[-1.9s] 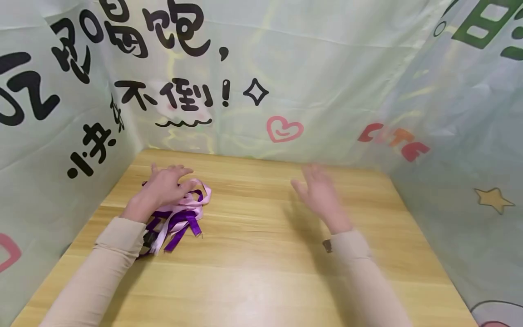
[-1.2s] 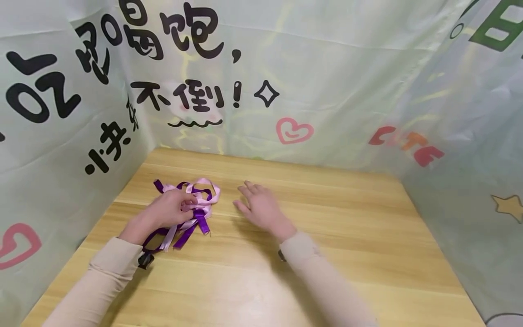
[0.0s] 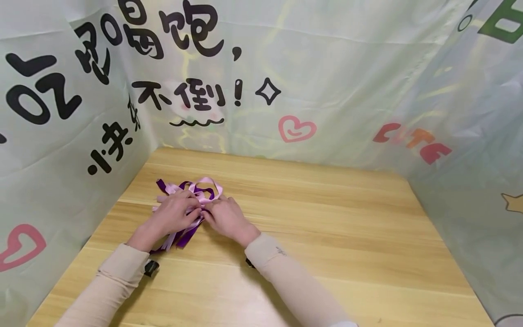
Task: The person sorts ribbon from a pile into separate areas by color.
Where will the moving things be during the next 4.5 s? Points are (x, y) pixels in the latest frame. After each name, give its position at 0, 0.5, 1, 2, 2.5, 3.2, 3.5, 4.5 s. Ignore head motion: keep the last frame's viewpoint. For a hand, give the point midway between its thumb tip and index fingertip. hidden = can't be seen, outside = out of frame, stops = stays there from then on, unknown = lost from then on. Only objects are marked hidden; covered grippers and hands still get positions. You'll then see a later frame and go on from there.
short purple ribbon: (200, 210) (202, 208) (202, 197) (207, 186) (221, 186) (249, 180) (271, 198) (275, 185)
left hand: (203, 212) (202, 208) (191, 203) (180, 188) (185, 187) (197, 178) (212, 177) (232, 195)
right hand: (206, 212) (216, 206) (230, 194) (258, 190) (275, 190) (309, 184) (319, 181) (328, 184)

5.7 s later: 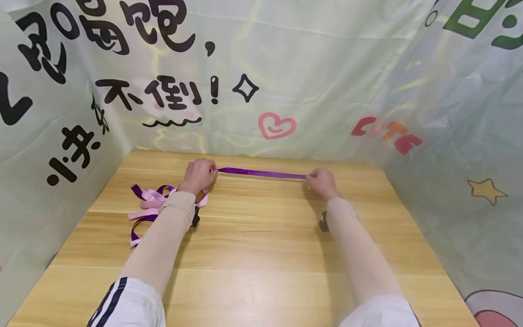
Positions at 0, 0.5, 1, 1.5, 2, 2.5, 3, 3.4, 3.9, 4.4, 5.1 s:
medium purple ribbon: hidden hidden hidden hidden hidden hidden hidden (167, 228) (174, 206) (176, 206) (183, 200)
pile of pink ribbons: (155, 202) (155, 202) (155, 202) (155, 202) (155, 202) (155, 202) (155, 202) (155, 202) (144, 214) (154, 213) (162, 214)
left hand: (219, 171) (220, 174) (211, 171) (187, 190) (167, 219) (161, 249) (166, 246) (164, 228) (176, 224) (181, 216) (185, 206)
right hand: (313, 180) (312, 179) (313, 170) (269, 178) (218, 199) (183, 228) (172, 241) (171, 233) (174, 213) (179, 210) (185, 202)

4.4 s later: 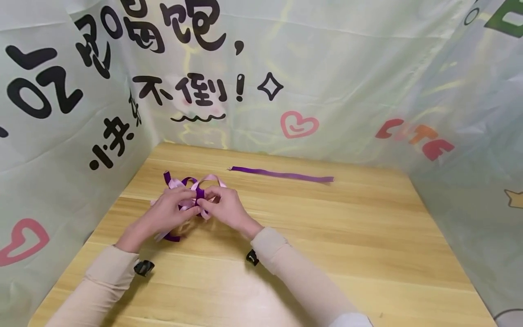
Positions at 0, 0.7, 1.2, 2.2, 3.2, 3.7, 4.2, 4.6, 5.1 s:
medium purple ribbon: (200, 196) (207, 191) (205, 193) (214, 183) (237, 182) (250, 181) (266, 179) (275, 180) (281, 179)
pile of pink ribbons: (189, 196) (193, 199) (193, 200) (198, 208) stops
left hand: (204, 207) (209, 197) (204, 203) (208, 195) (208, 198) (212, 201) (210, 196) (212, 196) (217, 189)
right hand: (203, 201) (209, 193) (219, 180) (241, 169) (284, 166) (305, 164) (329, 167) (342, 168) (351, 171)

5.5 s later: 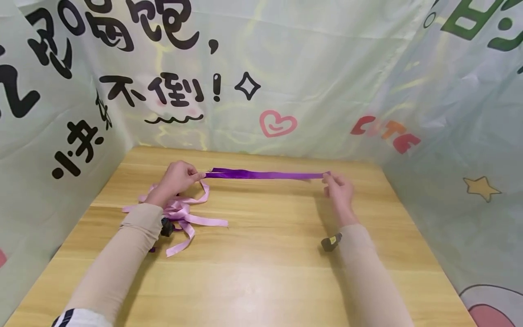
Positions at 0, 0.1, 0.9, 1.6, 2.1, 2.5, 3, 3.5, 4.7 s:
left hand: (204, 178) (205, 178) (207, 176) (210, 178) (211, 176) (211, 175) (197, 171) (175, 189) (175, 232)
right hand: (329, 174) (329, 175) (325, 183) (324, 182) (325, 181) (326, 180) (322, 176) (280, 179) (194, 210)

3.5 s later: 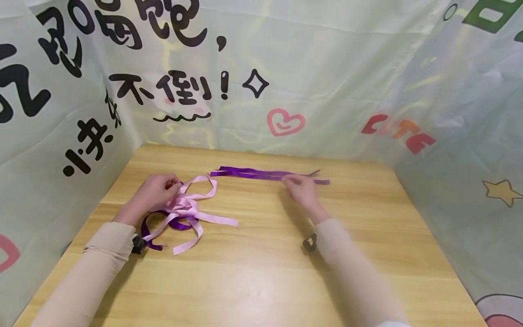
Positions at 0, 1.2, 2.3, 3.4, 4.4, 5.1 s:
long purple ribbon: (178, 224) (180, 225) (178, 221) (178, 210) (186, 197) (196, 192)
pile of pink ribbons: (184, 209) (180, 205) (200, 210) stops
left hand: (182, 187) (183, 230) (174, 228) (156, 217) (151, 207) (151, 203)
right hand: (288, 178) (202, 208) (184, 229) (195, 210) (217, 195) (240, 191)

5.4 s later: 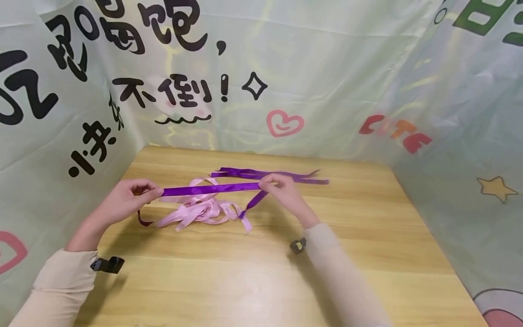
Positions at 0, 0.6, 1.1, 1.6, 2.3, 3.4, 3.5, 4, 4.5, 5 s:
long purple ribbon: (214, 189) (236, 187) (251, 184) (263, 183) (278, 182) (273, 184) stops
left hand: (164, 195) (177, 191) (180, 187) (183, 184) (203, 175) (199, 182) stops
right hand: (264, 186) (302, 187) (331, 182) (353, 183) (371, 190) (358, 189) (357, 189) (354, 188) (353, 186) (355, 183)

